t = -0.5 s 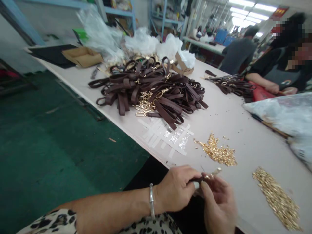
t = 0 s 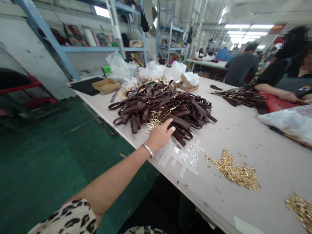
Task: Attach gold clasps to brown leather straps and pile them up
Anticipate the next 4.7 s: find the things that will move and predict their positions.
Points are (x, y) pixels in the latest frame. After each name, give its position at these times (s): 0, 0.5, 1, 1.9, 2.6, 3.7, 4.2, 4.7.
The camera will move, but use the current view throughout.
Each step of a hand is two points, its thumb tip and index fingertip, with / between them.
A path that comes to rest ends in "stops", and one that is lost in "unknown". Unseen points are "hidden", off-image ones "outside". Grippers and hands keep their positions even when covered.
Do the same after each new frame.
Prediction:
brown leather strap with gold clasp: hidden (170, 138) (183, 167) (181, 171) (192, 176) (204, 196) (204, 191) (203, 187)
left hand: (172, 127)/(172, 119) (175, 128)/(172, 130) (193, 170)/(190, 155) (186, 171)/(190, 166) (194, 182)/(200, 173) (205, 201)/(211, 187) unknown

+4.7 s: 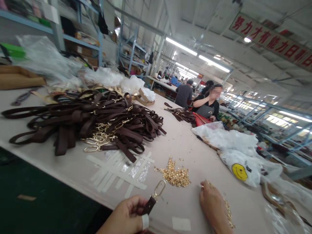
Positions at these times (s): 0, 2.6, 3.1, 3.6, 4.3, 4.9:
brown leather strap with gold clasp: (125, 150) (125, 150) (125, 150) (124, 158) (113, 187) (139, 212)

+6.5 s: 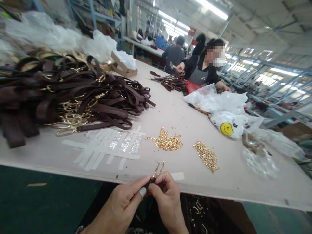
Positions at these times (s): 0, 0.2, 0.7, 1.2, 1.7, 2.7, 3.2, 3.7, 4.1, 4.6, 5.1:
brown leather strap with gold clasp: (149, 184) (151, 180) (144, 177) (142, 177) (141, 176) (145, 185) hidden hidden hidden hidden hidden
brown leather strap with gold clasp: (100, 126) (100, 126) (100, 126) (100, 126) (100, 126) (100, 126) (102, 127) (101, 136) (85, 168) (107, 171) (132, 170)
left hand: (144, 191)/(154, 178) (148, 183)/(154, 172) (144, 180)/(149, 175) unknown
right hand: (148, 186)/(155, 187) (175, 165)/(175, 165) (194, 149)/(190, 150) (191, 147)/(187, 147) (153, 178)/(153, 174) (154, 182)/(165, 171) unknown

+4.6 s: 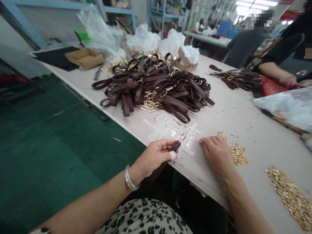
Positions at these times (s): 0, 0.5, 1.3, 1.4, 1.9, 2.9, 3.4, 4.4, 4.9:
brown leather strap with gold clasp: (172, 152) (190, 161) (197, 170) (198, 172) (203, 171) (205, 171) (203, 173) (204, 199) hidden
left hand: (179, 157)/(180, 144) (196, 169)/(199, 158) (197, 174)/(209, 168) (198, 176)/(209, 171) (204, 176)/(205, 168) (208, 180)/(209, 173) (204, 180)/(211, 175) (213, 209)/(209, 202) (182, 123)/(184, 116)
right hand: (204, 143)/(201, 142) (209, 163)/(211, 161) (204, 172)/(206, 169) (203, 173)/(207, 172) (274, 176)/(271, 169) (210, 179)/(213, 175) (211, 179)/(213, 177) unknown

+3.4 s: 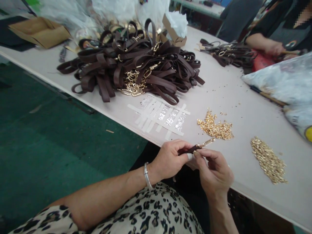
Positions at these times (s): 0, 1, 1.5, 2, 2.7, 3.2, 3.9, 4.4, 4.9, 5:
brown leather strap with gold clasp: (190, 150) (192, 173) hidden hidden hidden hidden hidden hidden hidden hidden
brown leather strap with gold clasp: (164, 95) (164, 95) (164, 95) (163, 105) (164, 136) (182, 155) (187, 157) (191, 157) (196, 158) (189, 156)
left hand: (192, 156)/(198, 151) (201, 180)/(197, 175) (168, 104)/(170, 96) (164, 99)/(162, 100) (165, 137)/(167, 124) (189, 155)/(198, 151) (193, 164)/(203, 159) unknown

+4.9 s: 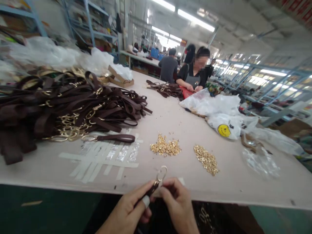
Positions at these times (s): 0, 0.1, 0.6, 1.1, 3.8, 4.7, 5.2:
brown leather strap with gold clasp: (150, 192) (143, 193) (140, 192) (140, 192) hidden hidden hidden
brown leather strap with gold clasp: (115, 138) (115, 138) (115, 138) (115, 138) (107, 156) (122, 188) (134, 184)
left hand: (149, 198)/(154, 183) (147, 196)/(151, 181) (145, 195)/(147, 184) (150, 194)/(147, 190) (107, 145)/(107, 145) (127, 191)/(133, 176) (139, 193)/(143, 175)
right hand: (161, 189)/(162, 190) (178, 180)/(177, 178) (197, 161)/(193, 158) (195, 157)/(191, 157) (215, 211)/(215, 202) (164, 162)/(163, 162) (157, 172)/(157, 171)

